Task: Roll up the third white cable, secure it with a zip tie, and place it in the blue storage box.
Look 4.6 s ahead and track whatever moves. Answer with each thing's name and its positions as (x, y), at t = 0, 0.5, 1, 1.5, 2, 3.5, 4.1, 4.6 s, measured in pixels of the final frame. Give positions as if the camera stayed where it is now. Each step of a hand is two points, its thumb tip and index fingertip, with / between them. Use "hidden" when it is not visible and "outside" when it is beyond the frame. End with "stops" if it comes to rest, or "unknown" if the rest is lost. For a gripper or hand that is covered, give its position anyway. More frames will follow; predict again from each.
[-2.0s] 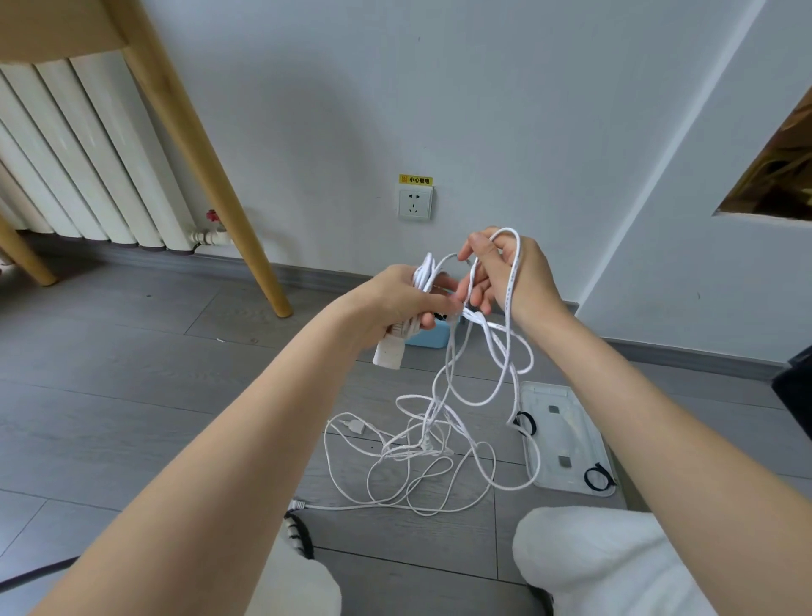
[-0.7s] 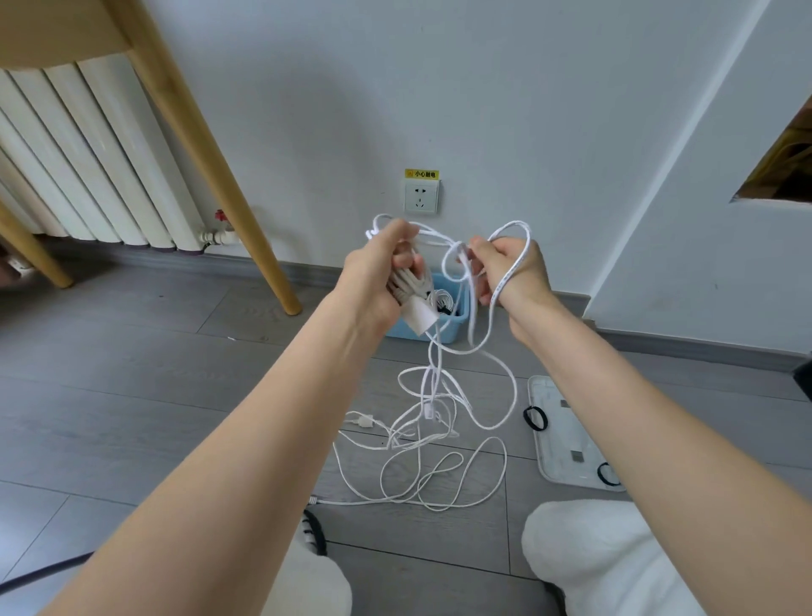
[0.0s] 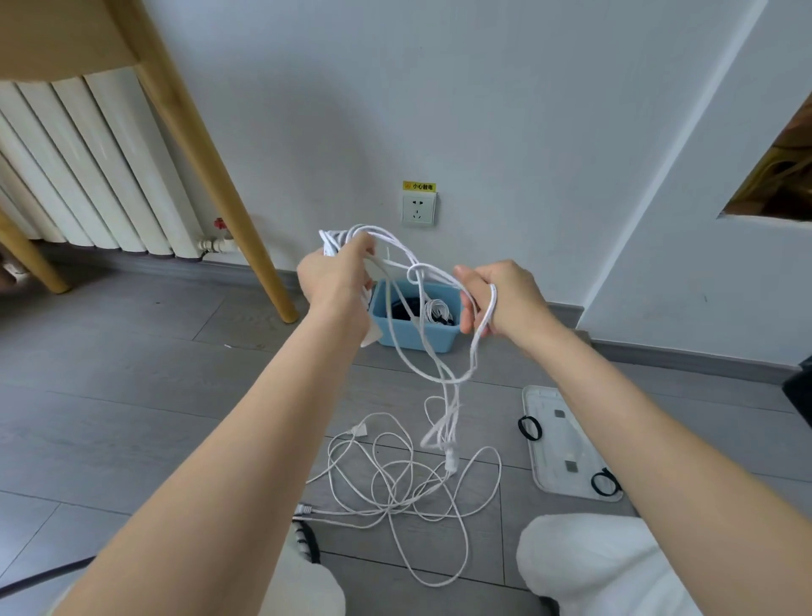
white extension cable: (393, 273) (408, 290) (423, 267) (380, 271) (453, 318) (379, 277) (450, 253) (381, 231)
left hand: (372, 248)/(359, 255) (413, 253)/(410, 261) (420, 202)/(474, 224) (389, 235)/(408, 248) (468, 250)/(470, 302) (379, 251)/(386, 252) (450, 183)/(483, 210) (352, 158)/(379, 201)
right hand: (456, 265)/(463, 308) (537, 222)/(528, 250) (423, 298)/(412, 270) (421, 296)/(451, 312) (458, 257)/(515, 275) (427, 261)/(445, 294) (462, 265)/(480, 313) (422, 316)/(416, 327)

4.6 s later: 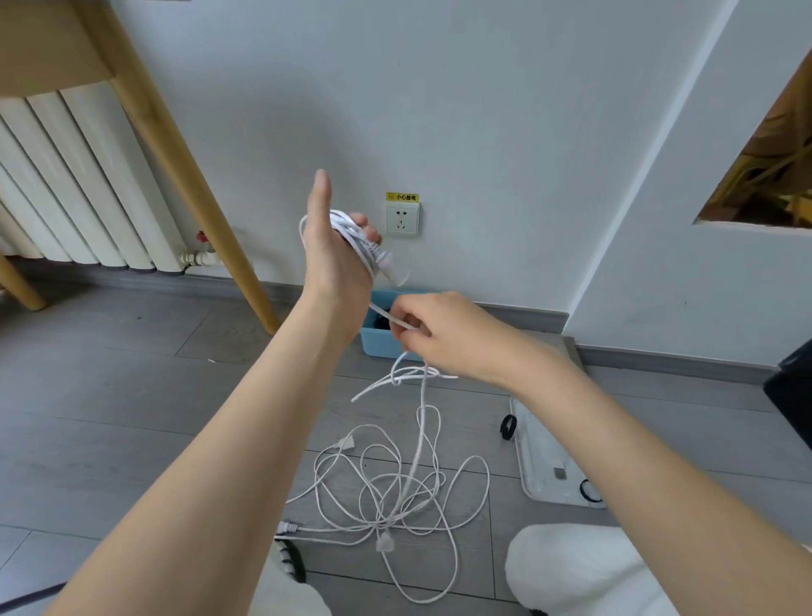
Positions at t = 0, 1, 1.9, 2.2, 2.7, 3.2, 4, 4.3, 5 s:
white extension cable: (355, 244) (396, 331) (409, 360) (404, 344) (349, 336) (392, 340) (432, 332) (424, 280) (395, 249)
left hand: (324, 172)/(353, 214) (438, 324)/(400, 327) (446, 343)/(424, 361) (449, 309)/(433, 329) (372, 308)/(361, 323) (416, 295)/(412, 311) (442, 269)/(453, 317) (408, 219)/(413, 241) (376, 201)/(374, 211)
right hand: (399, 328)/(394, 339) (448, 338)/(450, 339) (448, 350)/(447, 350) (433, 317)/(436, 307) (489, 249)/(499, 255) (445, 344)/(440, 305) (452, 262)/(456, 268) (428, 299)/(417, 315) (479, 255)/(500, 273)

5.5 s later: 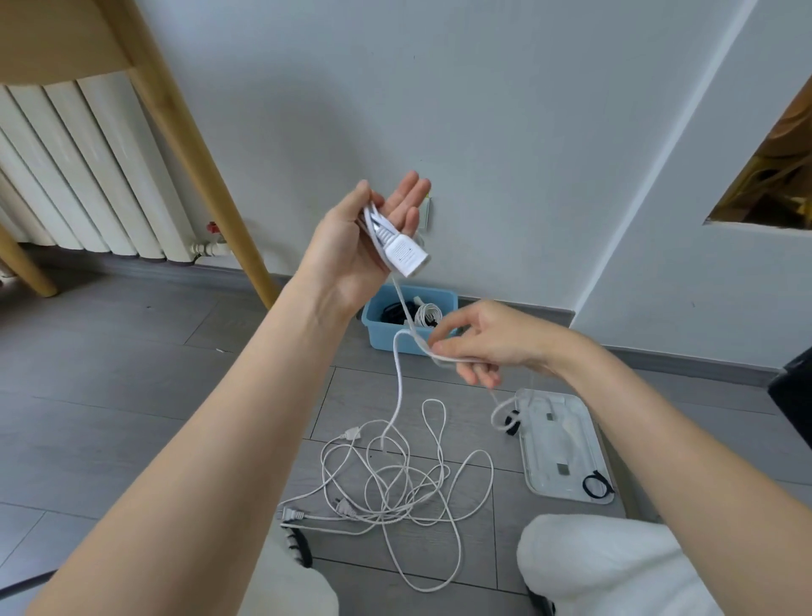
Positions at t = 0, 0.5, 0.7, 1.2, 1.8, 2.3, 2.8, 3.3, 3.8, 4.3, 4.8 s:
white extension cable: (391, 241) (453, 279) (449, 264) (333, 244) (480, 300) (368, 245) (413, 335) (352, 267) (420, 278) (359, 217) (398, 303)
left hand: (376, 184)/(380, 198) (464, 213)/(465, 233) (452, 196)/(455, 214) (363, 211)/(392, 243) (480, 220)/(481, 284) (334, 179)/(367, 210) (464, 310)/(429, 329) (342, 232)/(325, 250) (414, 224)/(407, 258) (325, 188)/(346, 184) (394, 245)/(410, 280)
right hand: (429, 349)/(423, 350) (413, 321)/(420, 324) (407, 337)/(410, 355) (439, 320)/(441, 349) (498, 238)/(518, 283) (426, 324)/(463, 340) (495, 265)/(512, 271) (555, 263)/(534, 273) (448, 322)/(438, 328) (460, 316)/(480, 339) (469, 251)/(478, 270)

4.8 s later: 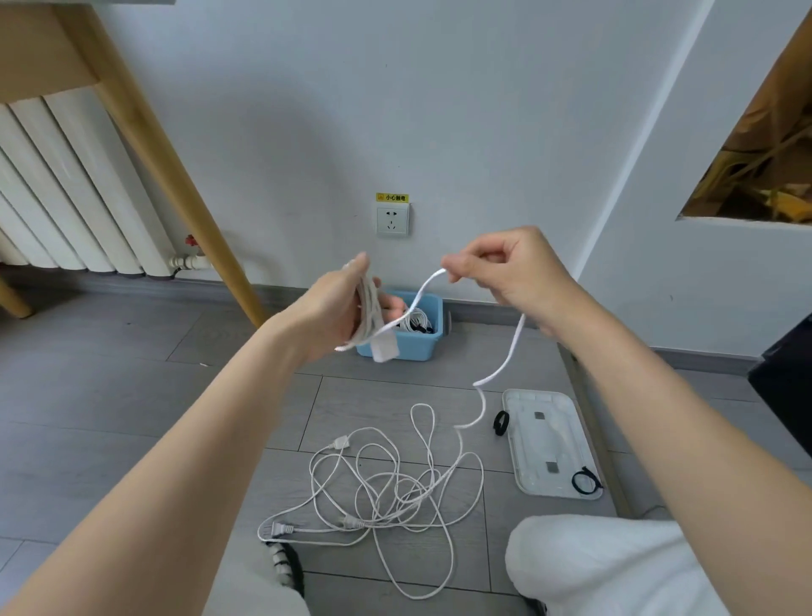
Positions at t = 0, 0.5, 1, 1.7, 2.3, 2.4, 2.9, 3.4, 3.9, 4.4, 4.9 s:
white extension cable: (372, 311) (449, 297) (363, 297) (349, 258) (449, 324) (441, 294) (340, 276) (443, 358) (443, 290) (435, 300) (430, 269)
left hand: (367, 254)/(384, 288) (445, 228)/(447, 269) (374, 231)/(393, 287) (309, 193)/(367, 220) (437, 221)/(459, 315) (401, 193)/(448, 268) (380, 225)/(379, 290) (480, 289)/(445, 345) (435, 252)/(410, 280) (426, 247)/(416, 278) (399, 231)/(414, 263)
right hand: (438, 257)/(448, 276) (458, 310)/(466, 330) (407, 288)/(461, 309) (427, 309)/(471, 343) (490, 266)/(520, 302) (473, 276)/(498, 317) (421, 297)/(469, 331) (501, 259)/(527, 299) (472, 232)/(412, 268) (419, 296)/(415, 305) (407, 291)/(396, 282)

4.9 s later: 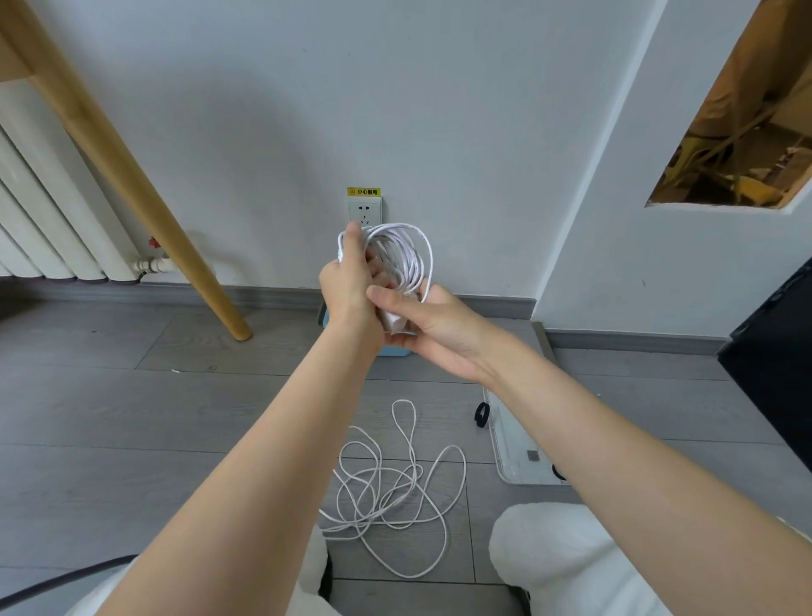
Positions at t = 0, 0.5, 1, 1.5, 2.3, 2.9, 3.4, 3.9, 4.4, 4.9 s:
white extension cable: (393, 264) (391, 317) (414, 319) (444, 314) (438, 425) (459, 421) (457, 428) (435, 438) (437, 445) (441, 448)
black hook-and-loop cable tie: (558, 472) (558, 472) (558, 472) (558, 472) hidden hidden (500, 428) (449, 420) (452, 431) (482, 449)
left hand: (361, 226)/(377, 259) (384, 262)/(416, 306) (414, 297)/(415, 310) (454, 264)/(452, 303) (450, 406)/(439, 418) (472, 399)/(463, 411) (469, 407)/(462, 418) (445, 415)/(442, 426) (449, 422)/(442, 437) (458, 424)/(445, 441)
right hand: (368, 289)/(358, 280) (415, 349)/(402, 330) (420, 278)/(425, 313) (457, 263)/(473, 302) (506, 423)/(490, 415) (541, 442)/(538, 445) (499, 417)/(501, 405) (447, 409)/(444, 399) (439, 429)/(439, 415) (432, 438)/(447, 426)

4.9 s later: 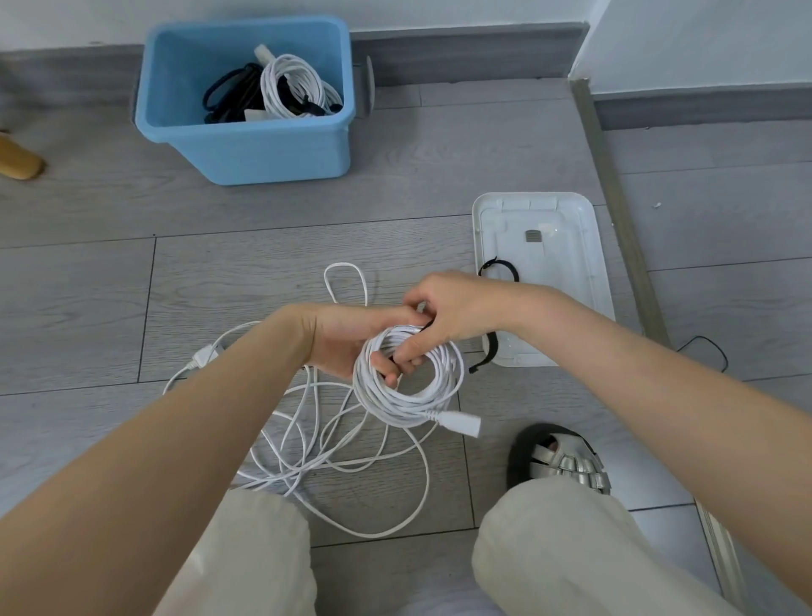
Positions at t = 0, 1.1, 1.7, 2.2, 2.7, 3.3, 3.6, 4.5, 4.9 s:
white extension cable: (409, 376) (403, 359) (435, 322) (441, 296) (400, 272) (387, 279) (384, 291) (398, 280) (400, 279)
black hook-and-loop cable tie: (486, 349) (444, 325) (455, 284) (455, 270) (408, 254) (391, 267) (398, 266) (417, 223) (427, 223)
left hand: (440, 322)/(416, 362) (438, 322)/(426, 338) (447, 294)/(444, 301) (441, 277)/(447, 278) (401, 252)/(407, 250) (387, 256)/(393, 254) (385, 271)/(388, 272) (397, 250)/(416, 247) (402, 249)/(416, 251)
right hand: (389, 357)/(417, 332) (447, 320)/(436, 305) (427, 288)/(407, 276) (431, 278)/(417, 281) (411, 256)/(420, 237) (392, 254)/(390, 252) (389, 261)/(391, 262) (406, 203)/(406, 200) (418, 213)/(414, 208)

